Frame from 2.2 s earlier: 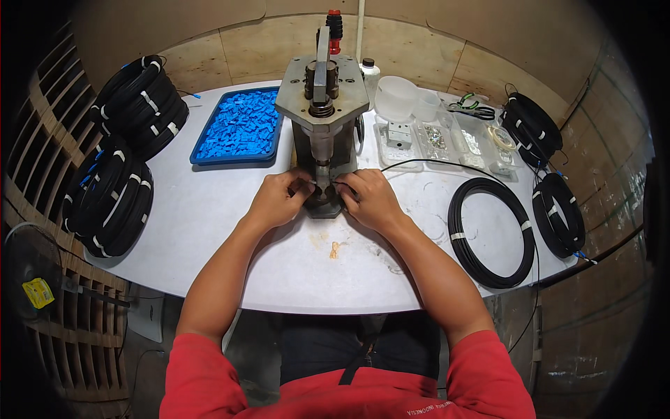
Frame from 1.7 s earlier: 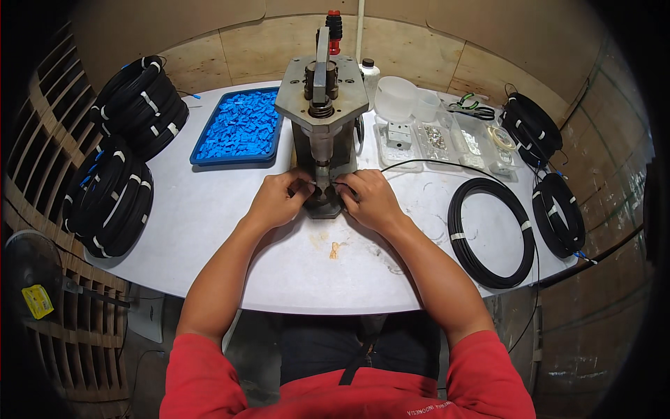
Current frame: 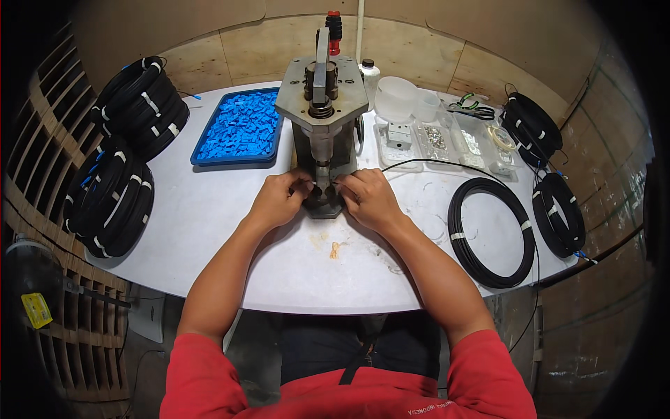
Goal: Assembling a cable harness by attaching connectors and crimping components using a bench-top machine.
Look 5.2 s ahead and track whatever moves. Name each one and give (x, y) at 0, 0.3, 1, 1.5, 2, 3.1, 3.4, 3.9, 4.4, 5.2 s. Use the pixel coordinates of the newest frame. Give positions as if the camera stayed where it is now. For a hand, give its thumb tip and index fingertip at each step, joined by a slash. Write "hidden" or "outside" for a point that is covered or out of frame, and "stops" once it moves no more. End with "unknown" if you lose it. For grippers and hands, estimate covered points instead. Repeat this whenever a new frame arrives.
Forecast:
thin black cable with white connector tip: (333, 182) (333, 183) (330, 193) (331, 199) stops
left hand: (307, 187)/(308, 184) (307, 186)/(308, 183) (311, 197)/(308, 193) (312, 204)/(307, 199) stops
right hand: (343, 190)/(341, 185) (342, 190)/(342, 186) (345, 199)/(345, 193) (345, 204)/(344, 197) (347, 204)/(345, 197) (348, 206)/(347, 200) stops

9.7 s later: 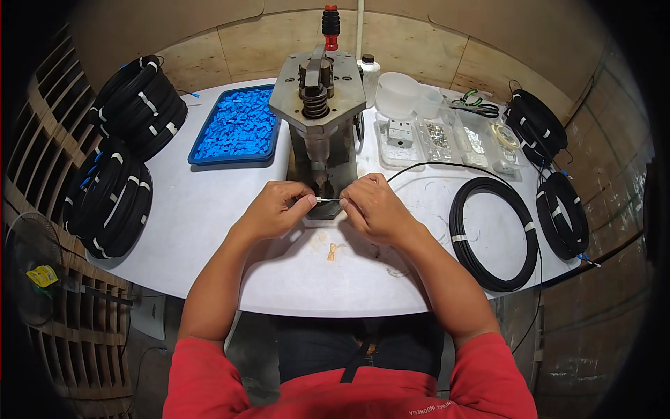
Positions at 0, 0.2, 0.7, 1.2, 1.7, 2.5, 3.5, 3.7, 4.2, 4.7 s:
thin black cable with white connector tip: (332, 200) (332, 200) (332, 200) (332, 199) (331, 200) (332, 199) (336, 186) (348, 177) (436, 106) (449, 114)
right hand: (345, 204)/(346, 202) (344, 204)/(346, 202) (344, 203)/(346, 201) (344, 203)/(346, 200) (344, 205)/(346, 200) (345, 204)/(347, 200) (351, 191)/(353, 180) (362, 180)/(365, 172) (433, 117)/(421, 119) (447, 127)/(436, 133)

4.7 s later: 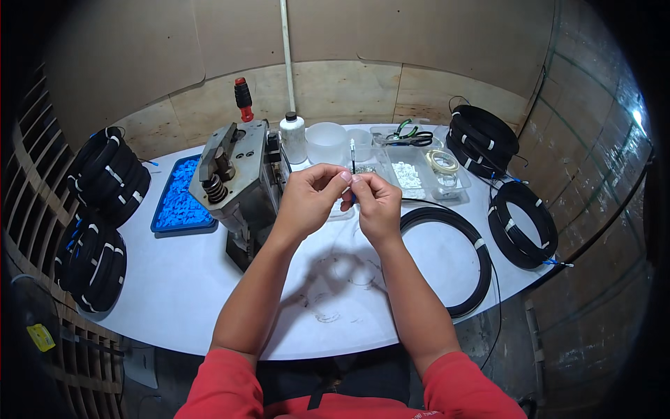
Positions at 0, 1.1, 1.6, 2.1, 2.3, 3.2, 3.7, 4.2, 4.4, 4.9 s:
thin black cable with white connector tip: (353, 163) (330, 158) (333, 158) (333, 159) (328, 160) (334, 163) (339, 168) (340, 171) stops
left hand: (347, 172)/(350, 176) (330, 162)/(330, 171) (332, 164)/(333, 172) (333, 164)/(332, 173) (329, 165)/(329, 174) (336, 169)/(333, 176) (336, 172)/(336, 179) (337, 172)/(341, 179) (340, 175)/(342, 181) (343, 181)/(344, 186)
right hand: (353, 177)/(344, 185) (326, 199)/(326, 192) (330, 196)/(329, 192) (333, 195)/(330, 194) (329, 197)/(328, 194) (331, 193)/(333, 187) (335, 190)/(334, 191) (335, 190)/(333, 193) (339, 190)/(339, 195) (340, 192)/(345, 198)

